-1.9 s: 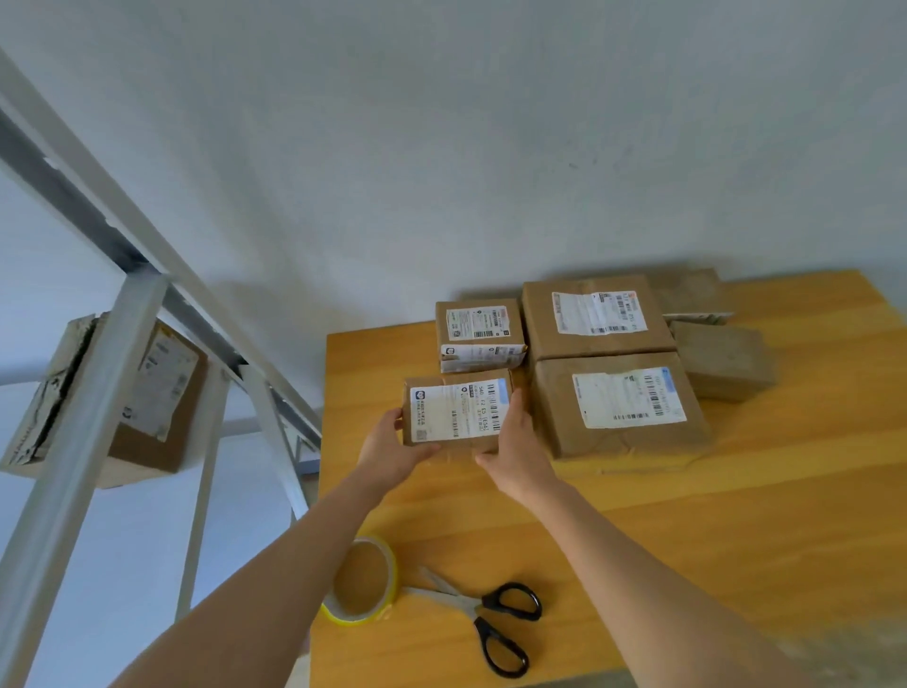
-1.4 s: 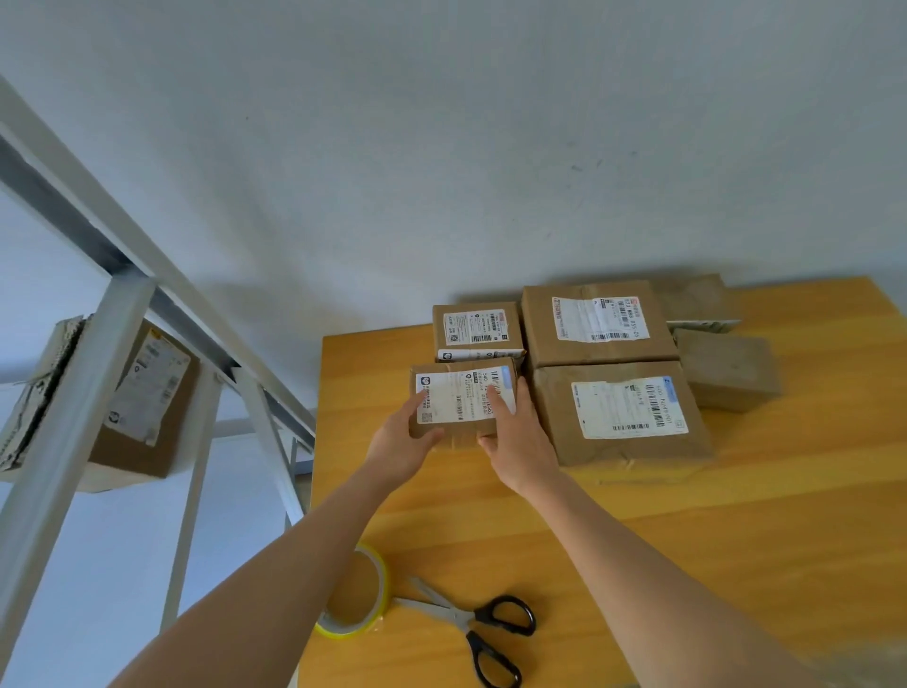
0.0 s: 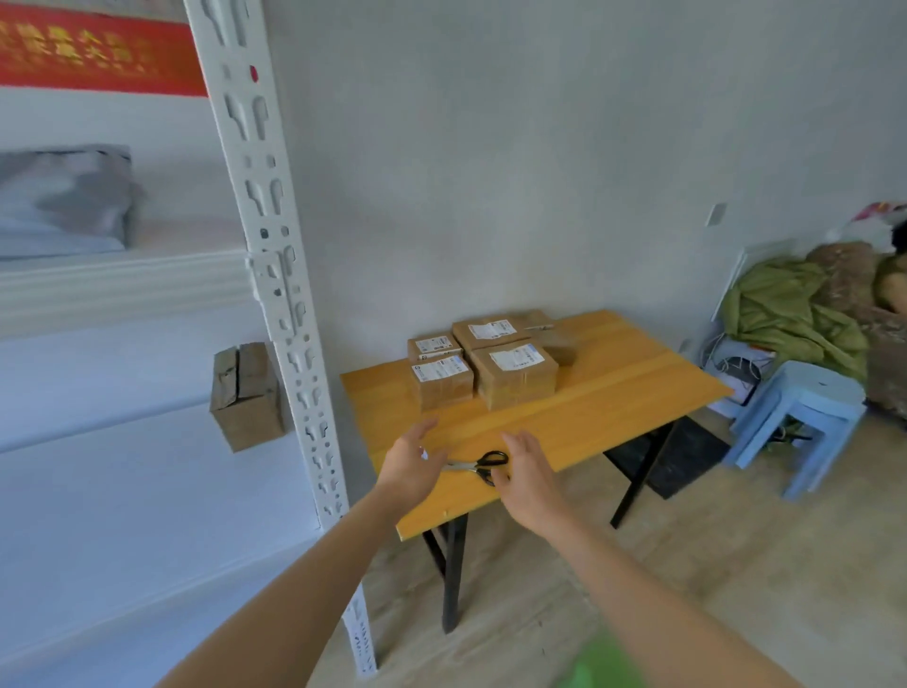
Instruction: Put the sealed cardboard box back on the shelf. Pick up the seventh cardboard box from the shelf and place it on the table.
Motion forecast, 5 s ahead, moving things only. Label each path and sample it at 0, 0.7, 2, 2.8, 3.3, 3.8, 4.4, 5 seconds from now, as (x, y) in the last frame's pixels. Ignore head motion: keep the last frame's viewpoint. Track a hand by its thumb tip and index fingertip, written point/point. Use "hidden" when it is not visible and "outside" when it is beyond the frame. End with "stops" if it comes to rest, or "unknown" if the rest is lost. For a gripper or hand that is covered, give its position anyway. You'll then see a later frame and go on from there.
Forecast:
worn cardboard box with torn flaps: (247, 394) (247, 394) (247, 394) (247, 391) (207, 429) (152, 512) (277, 645) (478, 519)
left hand: (444, 446)/(434, 413) (229, 603)/(214, 553) (142, 467)/(157, 434) (187, 423)/(222, 386) (163, 453)/(186, 398) (85, 509)/(132, 448) (199, 649)/(282, 538) (441, 531)/(471, 452)
right hand: (495, 462)/(505, 425) (353, 574)/(342, 525) (201, 445)/(238, 401) (210, 413)/(268, 374) (186, 455)/(225, 400) (114, 565)/(157, 460) outside/(282, 577) (520, 562)/(506, 466)

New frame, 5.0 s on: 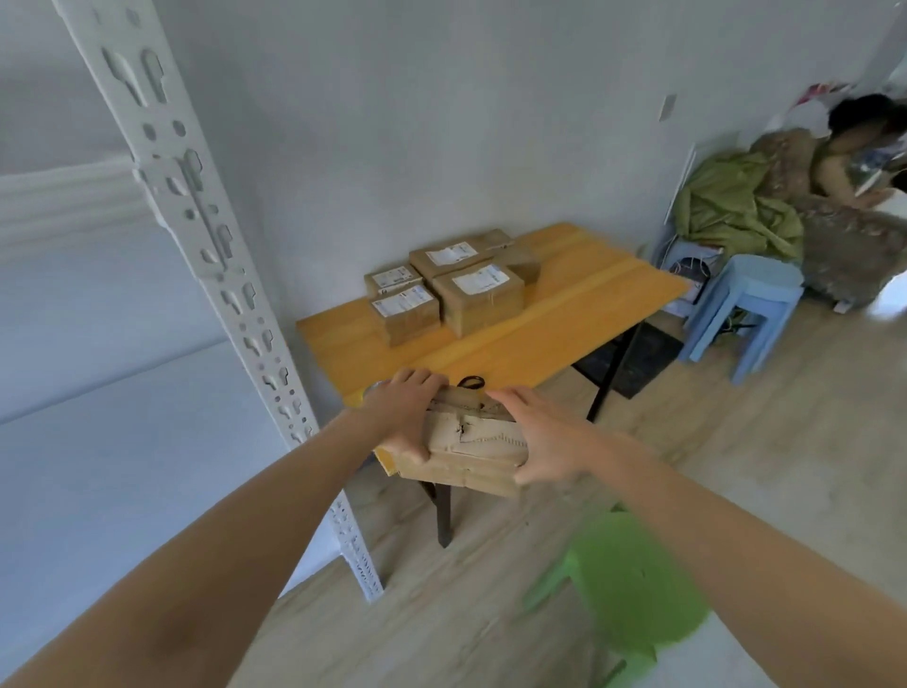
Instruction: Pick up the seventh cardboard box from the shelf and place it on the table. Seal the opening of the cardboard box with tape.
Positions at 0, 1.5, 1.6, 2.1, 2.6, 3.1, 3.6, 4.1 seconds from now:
worn cardboard box with torn flaps: (465, 441) (459, 313) stops
left hand: (430, 458)/(450, 377) (455, 340)/(448, 296) (458, 342)/(451, 302) (469, 331)/(447, 309) (468, 334)/(438, 321) (467, 331)/(441, 318) (444, 342)/(416, 305) (400, 398)/(396, 410)
right hand: (512, 473)/(487, 385) (492, 334)/(466, 295) (493, 337)/(468, 300) (469, 348)/(467, 299) (479, 342)/(456, 322) (472, 349)/(459, 325) (475, 352)/(452, 317) (438, 406)/(421, 387)

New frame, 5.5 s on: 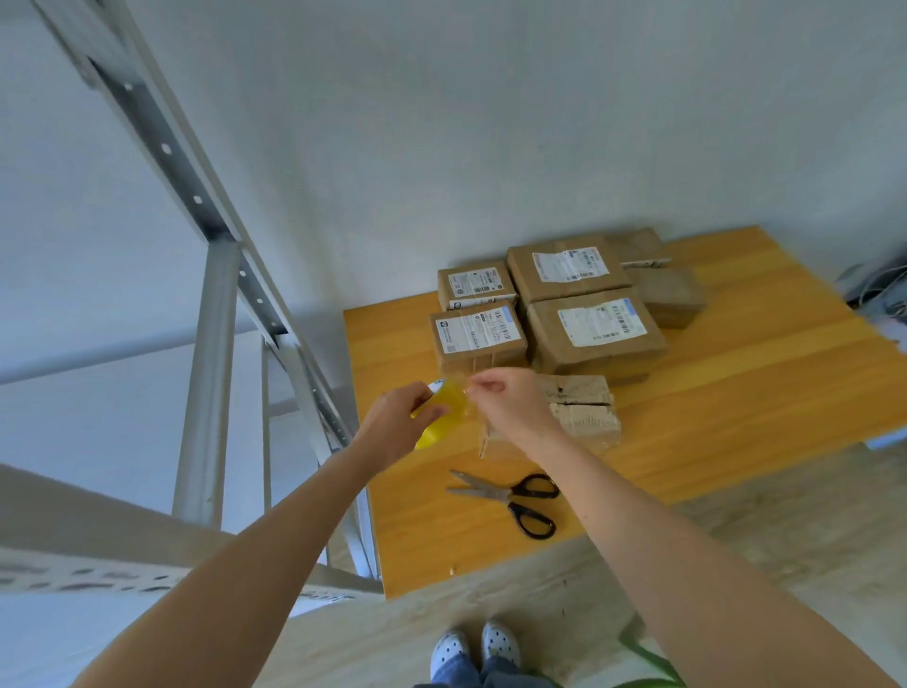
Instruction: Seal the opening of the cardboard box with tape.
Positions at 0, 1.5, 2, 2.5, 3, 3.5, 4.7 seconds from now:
worn cardboard box with torn flaps: (563, 413) (563, 413) (563, 413) (563, 413) (563, 413) (563, 413) (539, 406)
yellow tape roll: (442, 409) (478, 368) (462, 383) (468, 385) (469, 384) (468, 384) (459, 380)
left hand: (443, 401)/(430, 413) (430, 373)/(442, 337) (416, 394)/(430, 355) (423, 406)/(431, 368) (427, 404)/(431, 367) (426, 401)/(430, 363) (417, 404)/(429, 367)
right hand: (469, 386)/(463, 378) (596, 364)/(599, 367) (635, 387)/(637, 388) (625, 397)/(625, 398) (616, 401)/(616, 405) (635, 403)/(646, 399) (509, 435)/(533, 363)

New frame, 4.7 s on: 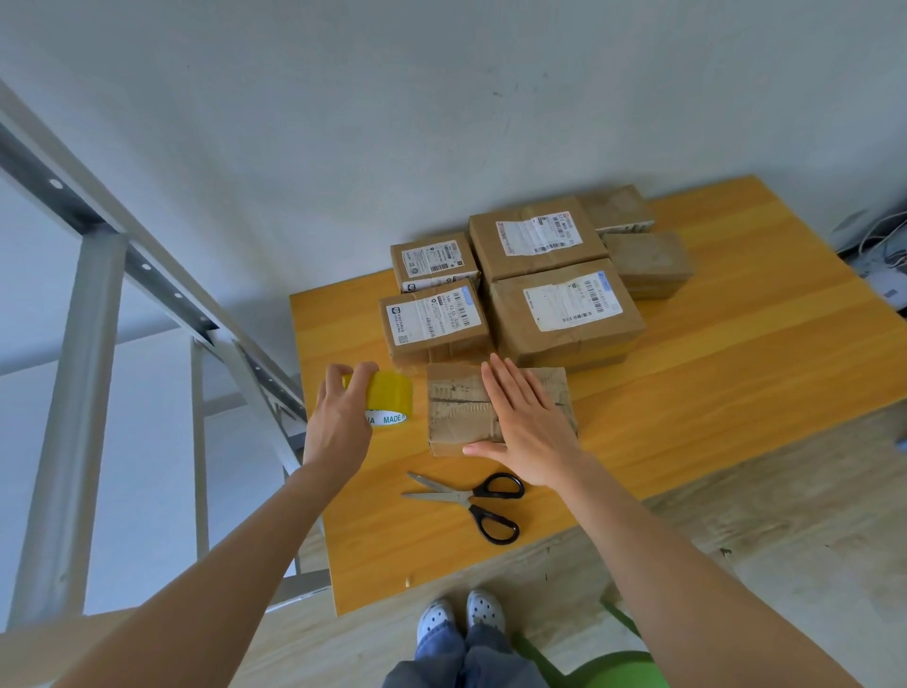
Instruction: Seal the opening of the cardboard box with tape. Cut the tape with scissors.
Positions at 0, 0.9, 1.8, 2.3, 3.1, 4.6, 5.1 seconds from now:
yellow tape roll: (385, 399) (388, 402) (397, 404) (381, 425) (393, 434) (393, 435) (345, 420)
black-handled scissors: (471, 498) (471, 498) (471, 498) (471, 498) (471, 497) (428, 471) (432, 465)
left hand: (360, 411)/(373, 368) (356, 413)/(375, 370) (363, 421)/(383, 373) (347, 436)/(380, 389) (397, 443)/(390, 393) (410, 412)/(412, 413) (398, 400)/(407, 394)
right hand: (462, 443)/(490, 358) (464, 438)/(465, 375) (468, 443)/(485, 378) (511, 456)/(533, 378) (502, 539)/(499, 505) (412, 476)/(438, 515) (414, 471)/(437, 513)

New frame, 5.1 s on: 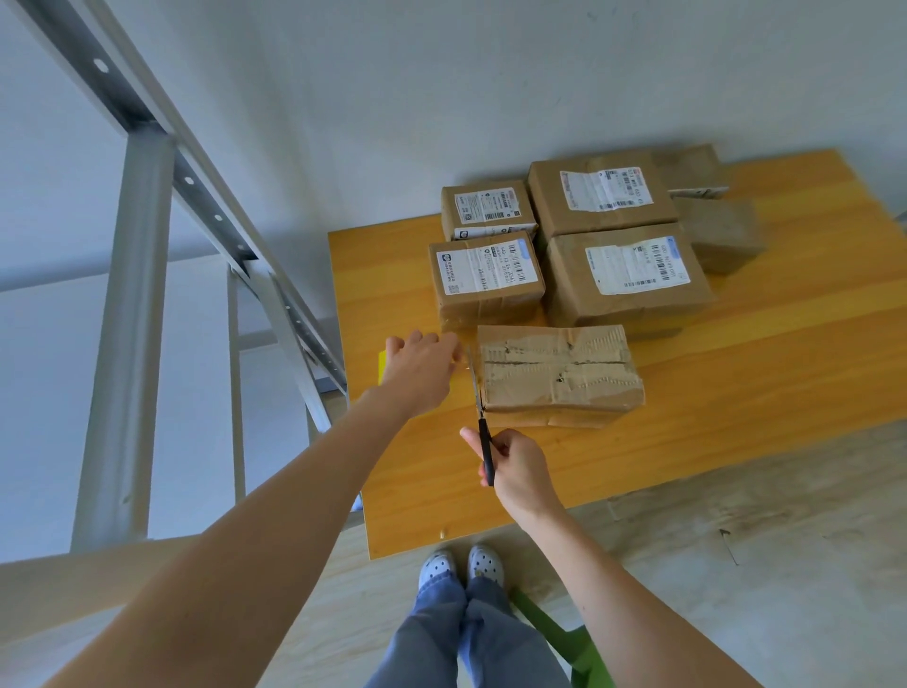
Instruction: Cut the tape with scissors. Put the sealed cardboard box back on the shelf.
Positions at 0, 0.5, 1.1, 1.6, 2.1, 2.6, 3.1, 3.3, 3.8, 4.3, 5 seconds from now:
yellow tape roll: (390, 367) (359, 374) (421, 386) (438, 396) (457, 383) (453, 396) (435, 411) (460, 416) (461, 412) stops
black-handled scissors: (482, 421) (484, 438) (469, 439) (465, 446) stops
left hand: (446, 352)/(455, 347) (422, 360)/(426, 353) (429, 368)/(433, 364) (453, 375)/(458, 369) (474, 391)/(467, 343) (501, 389)/(434, 381) (491, 391)/(433, 395) (504, 389)/(449, 402) (511, 390)/(468, 387) (502, 384)/(457, 357) (502, 385)/(459, 365)
right hand: (463, 426)/(484, 470) (467, 445)/(501, 479) (479, 451)/(489, 436) (474, 397)/(484, 400) (504, 367)/(497, 378) (589, 370)/(583, 379) (648, 378)/(640, 392) (664, 382)/(658, 391) (661, 379)/(658, 387) (663, 393)/(658, 393) (580, 419)/(614, 366)

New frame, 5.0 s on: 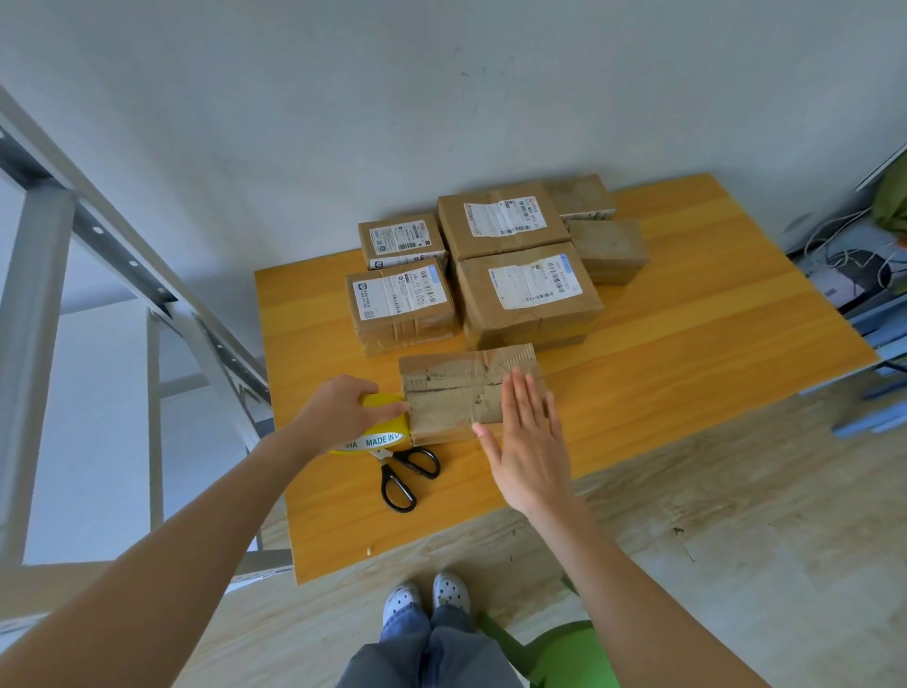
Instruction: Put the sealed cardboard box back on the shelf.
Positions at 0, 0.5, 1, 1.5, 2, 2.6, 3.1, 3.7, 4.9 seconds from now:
yellow tape roll: (374, 424) (375, 424) (342, 427) (344, 428) (349, 428) (352, 420) (349, 432) (344, 414) (338, 426)
black-handled scissors: (388, 458) (388, 458) (388, 458) (391, 460) (406, 469) (435, 506) (408, 473) (418, 462) (394, 477)
left hand: (408, 397)/(375, 384) (409, 404)/(369, 418) (372, 416)/(343, 413) (377, 419)/(370, 407) (379, 422)/(372, 408) (381, 417)/(375, 404) (383, 424)/(375, 410) (363, 416)/(361, 396) (362, 412)/(354, 400)
right hand: (479, 422)/(511, 371) (388, 450)/(414, 401) (401, 451)/(416, 393) (407, 509)/(405, 490) (409, 480)/(427, 463) (405, 530)/(447, 527) (376, 477)/(412, 505) (394, 481)/(436, 494) (414, 478)/(413, 454)

